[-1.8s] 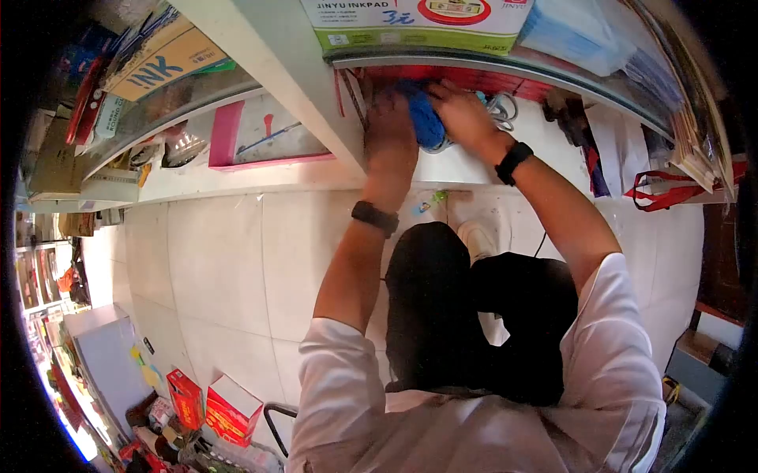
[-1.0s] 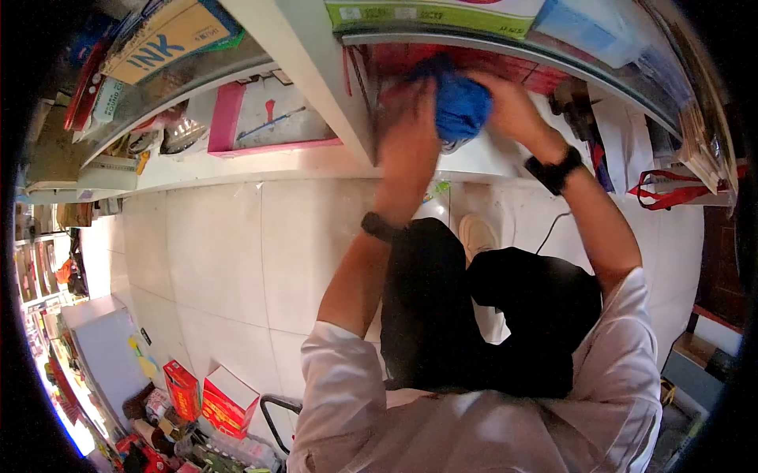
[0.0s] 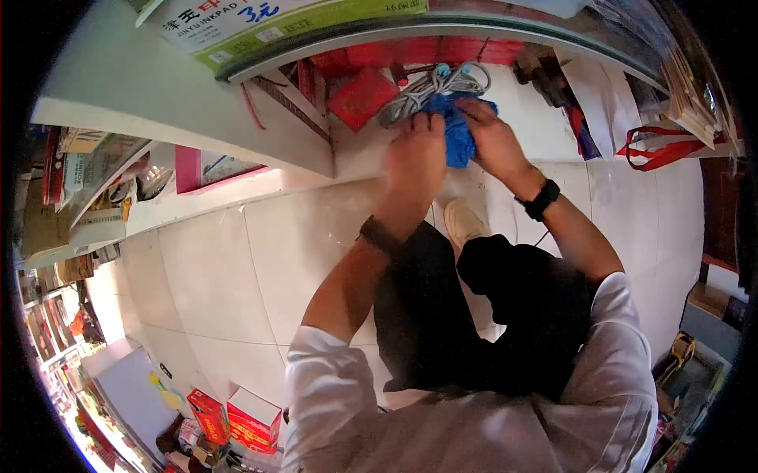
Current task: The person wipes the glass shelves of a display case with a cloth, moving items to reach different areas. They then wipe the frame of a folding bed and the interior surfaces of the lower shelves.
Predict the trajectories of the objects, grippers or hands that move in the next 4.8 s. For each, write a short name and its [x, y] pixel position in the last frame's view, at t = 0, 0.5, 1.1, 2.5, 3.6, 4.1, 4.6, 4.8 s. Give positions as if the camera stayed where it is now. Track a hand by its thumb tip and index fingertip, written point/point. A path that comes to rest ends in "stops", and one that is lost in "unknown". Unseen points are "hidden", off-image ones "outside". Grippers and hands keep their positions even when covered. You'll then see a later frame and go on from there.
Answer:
blue cloth: [457, 130] [456, 161] [480, 163] [284, 201] [273, 214] [252, 210] [258, 208] [262, 211]
left hand: [430, 144]/[430, 125] [424, 182]/[427, 158] [452, 179]/[457, 157] [273, 215]/[263, 185] [262, 223]/[253, 198] [243, 219]/[233, 196] [249, 211]/[236, 193] [243, 214]/[235, 195]
right hand: [471, 138]/[456, 111] [474, 170]/[457, 146] [493, 171]/[481, 147] [307, 206]/[300, 196] [297, 215]/[287, 200] [269, 208]/[265, 204] [271, 204]/[266, 199] [276, 207]/[269, 202]

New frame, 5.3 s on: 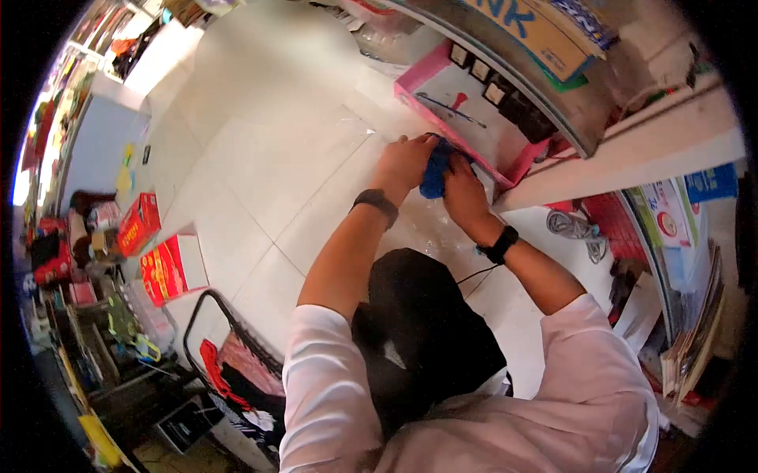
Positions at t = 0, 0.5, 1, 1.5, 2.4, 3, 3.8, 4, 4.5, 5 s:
blue cloth: [436, 167] [435, 169] [439, 162] [434, 160] [360, 102] [354, 95] [294, 107] [299, 101] [350, 88] [349, 87]
left hand: [419, 160]/[429, 141] [416, 157]/[427, 143] [416, 150]/[429, 142] [408, 145]/[426, 139] [340, 99]/[362, 81] [332, 96]/[354, 74] [275, 105]/[291, 88] [282, 105]/[293, 88] [323, 96]/[345, 84] [324, 93]/[345, 77]
right hand: [451, 185]/[447, 171] [454, 185]/[445, 163] [453, 178]/[446, 155] [445, 180]/[445, 155] [368, 125]/[369, 101] [366, 115]/[362, 88] [318, 122]/[309, 105] [316, 117]/[307, 102] [355, 105]/[357, 90] [356, 106]/[358, 86]

